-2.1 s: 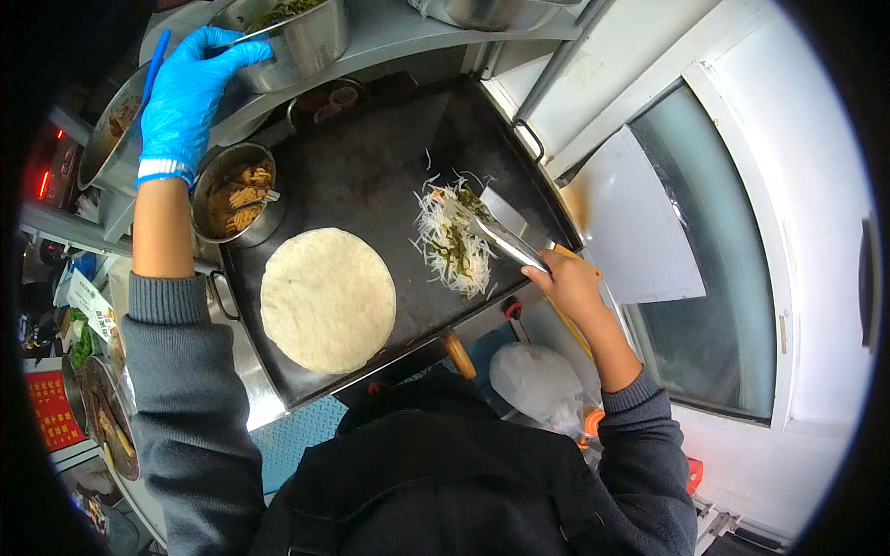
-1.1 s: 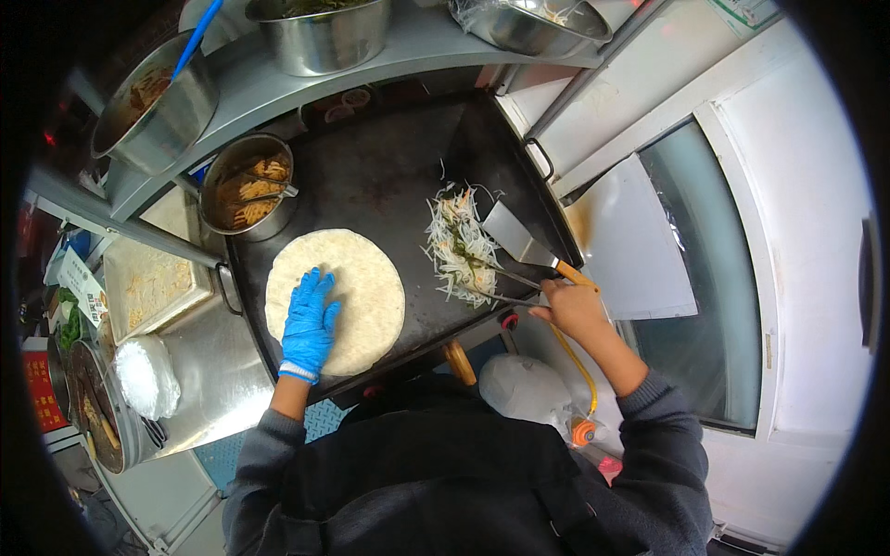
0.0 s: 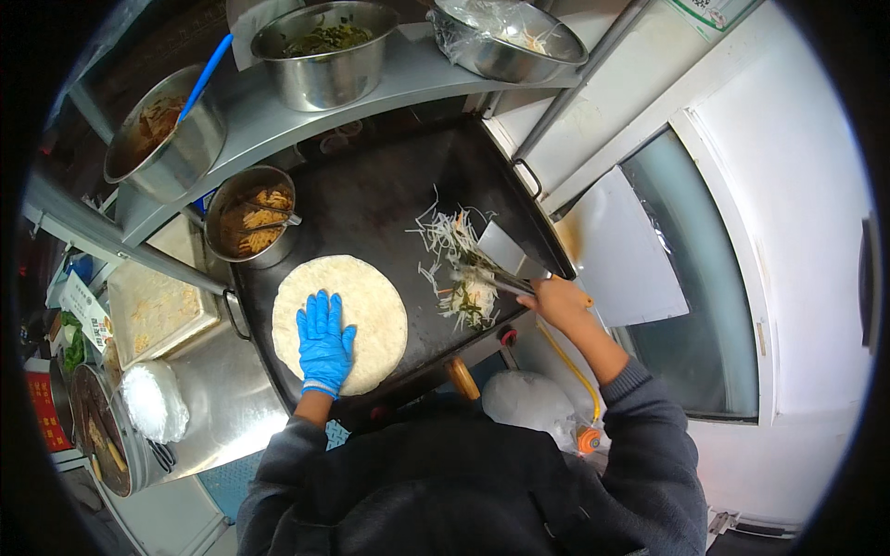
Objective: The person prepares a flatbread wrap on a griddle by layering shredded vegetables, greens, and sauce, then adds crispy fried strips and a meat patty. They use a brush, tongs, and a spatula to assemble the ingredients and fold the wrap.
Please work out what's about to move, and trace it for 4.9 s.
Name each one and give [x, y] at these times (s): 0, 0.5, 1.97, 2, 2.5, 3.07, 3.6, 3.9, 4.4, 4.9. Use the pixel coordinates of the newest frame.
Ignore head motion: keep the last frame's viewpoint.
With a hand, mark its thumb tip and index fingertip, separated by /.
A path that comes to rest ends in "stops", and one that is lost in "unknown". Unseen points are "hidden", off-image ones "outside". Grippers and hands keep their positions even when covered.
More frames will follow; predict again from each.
metal tongs: [501, 279] [502, 293] [563, 50] stops
blue-handled sauce brush: [203, 81] [203, 81] [196, 100] [195, 100] [223, 35] [193, 85] [237, 23] [288, 112] [329, 279] [344, 272]
left hand: [351, 330]/[334, 296] [350, 329]/[335, 295] [168, 191]/[87, 184] [168, 181]/[88, 174] [169, 222]/[95, 206] [162, 210]/[109, 183] [245, 343]/[203, 297] [294, 385]/[254, 342] [325, 377]/[292, 330] [325, 375]/[292, 329]
right hand: [519, 299]/[538, 294] [519, 324]/[536, 310] [225, 51]/[239, 71] [210, 46]/[223, 63] outside/[237, 10] [181, 49]/[189, 66] outside [358, 62]/[325, 80] [342, 262]/[343, 265] [337, 264]/[340, 269]

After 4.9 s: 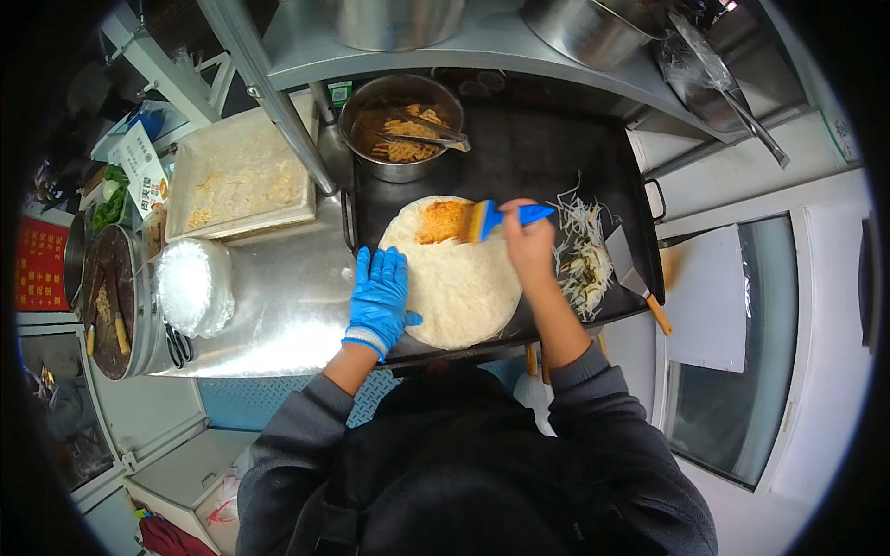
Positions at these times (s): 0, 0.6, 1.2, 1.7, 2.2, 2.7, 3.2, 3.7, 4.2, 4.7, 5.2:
blue-handled sauce brush: [492, 218] [516, 255] [471, 282] [517, 306] [468, 313] [515, 306] [642, 26] outside [540, 247] [488, 319] [500, 274]
right hand: [491, 208]/[488, 214] [530, 260]/[521, 262] [484, 282]/[477, 281] [507, 310]/[501, 302] [502, 311]/[494, 307] [518, 306]/[510, 304] [708, 58]/[679, 43] outside [596, 235]/[575, 240] [503, 322]/[495, 316] [517, 265]/[509, 264]

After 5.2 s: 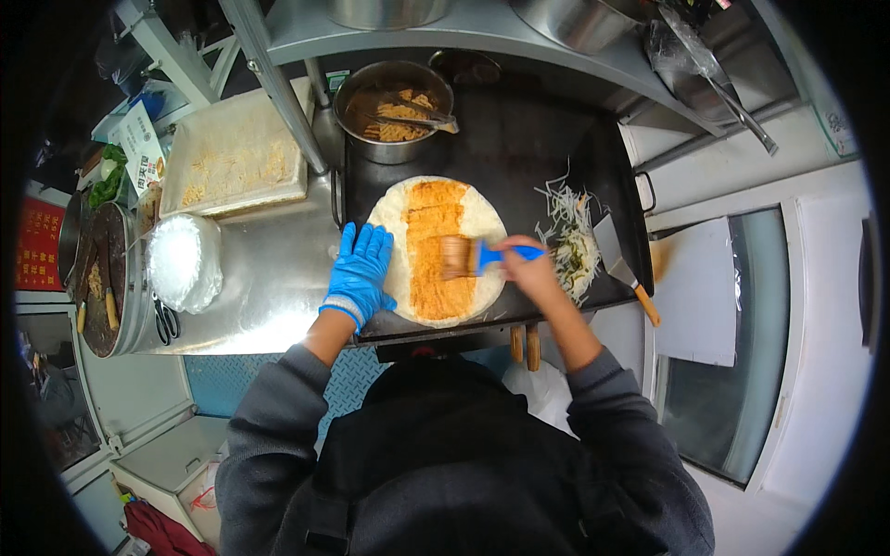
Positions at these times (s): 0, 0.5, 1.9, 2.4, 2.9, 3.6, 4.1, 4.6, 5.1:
blue-handled sauce brush: [485, 256] [477, 206] outside outside stops
right hand: [503, 247]/[495, 245] [491, 199]/[483, 200] outside [734, 45]/[711, 31] unknown

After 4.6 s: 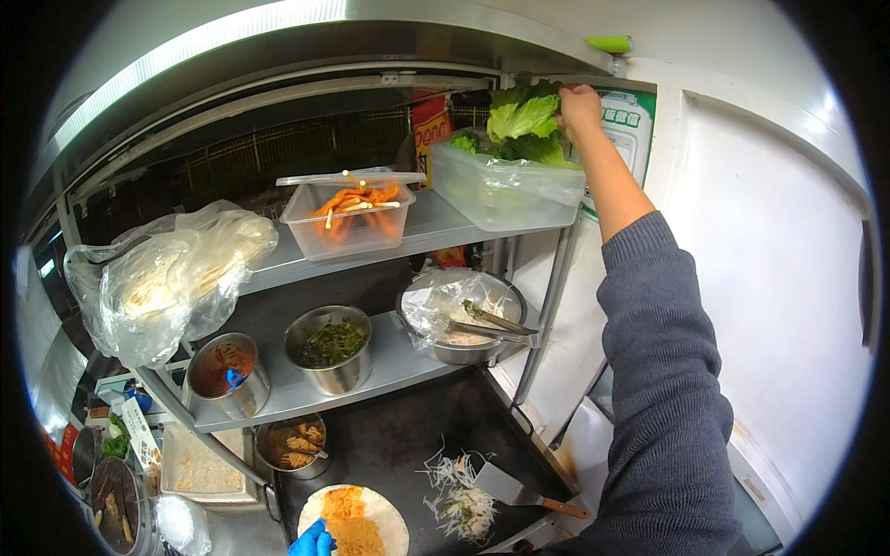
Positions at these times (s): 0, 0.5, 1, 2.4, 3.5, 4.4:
green lettuce leaf: [526, 114] [494, 256] [417, 444] [556, 329] [509, 289] [349, 524]
green lettuce leaf with pale stem: [528, 132] [499, 283] [398, 439] [441, 408] hidden hidden
left hand: [332, 543]/[325, 528] [367, 430]/[365, 390] [397, 434]/[394, 420] [399, 370]/[429, 355] [346, 465]/[369, 425] outside
right hand: [557, 88]/[559, 91] [522, 192]/[520, 186] [411, 434]/[421, 435] [543, 307]/[529, 305] [495, 271]/[508, 284] [362, 512]/[368, 505]

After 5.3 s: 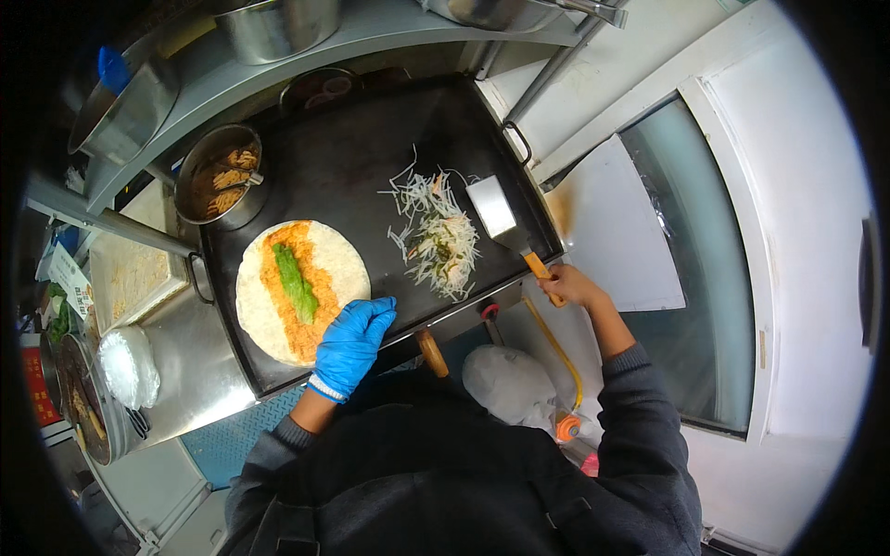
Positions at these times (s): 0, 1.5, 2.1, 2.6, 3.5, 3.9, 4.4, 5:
pile of shredded vegetables: [435, 234] [426, 211] [438, 225] [437, 240] [435, 262] [440, 256] [438, 262] [437, 267]
metal spatula with wooden handle: [512, 236] [461, 247] [451, 161] [474, 207] [454, 265] [507, 200] [485, 243] [475, 270]
left hand: [387, 317]/[386, 307] [288, 372]/[291, 360] [303, 365]/[305, 354] [298, 366]/[300, 357] [338, 322]/[344, 308] [382, 274]/[381, 261] [395, 267]/[389, 254] [420, 276]/[409, 262]
right hand: [539, 284]/[546, 284] [494, 293]/[487, 260] [470, 191]/[470, 165] [500, 227]/[494, 208] [486, 290]/[497, 274] [522, 236]/[535, 227] [517, 279]/[521, 255] [517, 310]/[520, 315]

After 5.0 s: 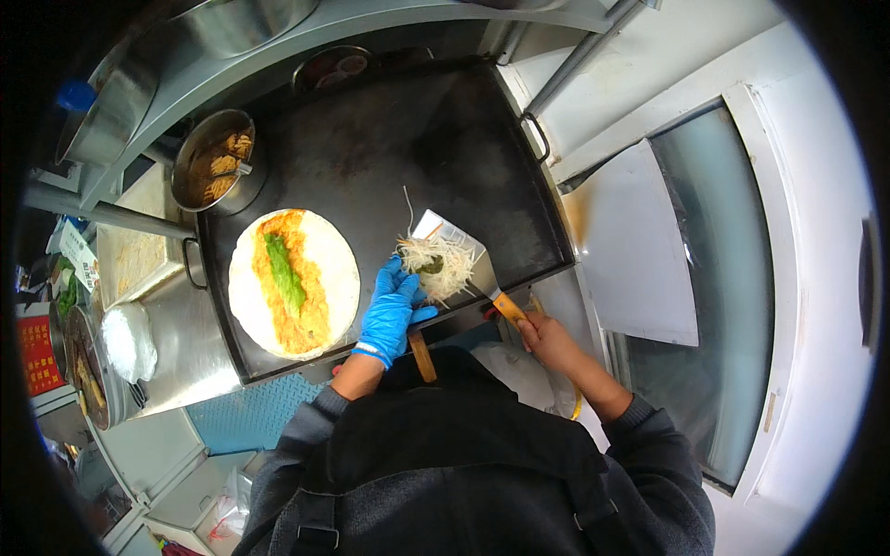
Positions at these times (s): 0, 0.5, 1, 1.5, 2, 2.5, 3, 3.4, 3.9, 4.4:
pile of shredded vegetables: [437, 265] [392, 253] [306, 246] [292, 289] [300, 294] [302, 280] [297, 284] [290, 268] [287, 279] [287, 279]
metal spatula with wooden handle: [477, 272] [426, 283] [329, 277] [348, 332] [336, 288] [358, 265] [361, 306] [465, 214] [464, 270] [543, 257]
left hand: [413, 277]/[406, 259] [355, 261]/[356, 248] [256, 249]/[263, 239] [259, 252]/[268, 237] [255, 245]/[265, 228] [260, 272]/[266, 258] [288, 268]/[283, 256] [290, 293]/[284, 282] [366, 278]/[366, 257] [373, 302]/[378, 283]
right hand: [516, 322]/[519, 326] [470, 320]/[469, 338] [360, 321]/[360, 334] [385, 402]/[395, 395] [382, 365]/[390, 349] [404, 331]/[408, 331] [424, 335]/[434, 353] [514, 262]/[517, 274] [533, 281]/[530, 280] [594, 240]/[611, 256]

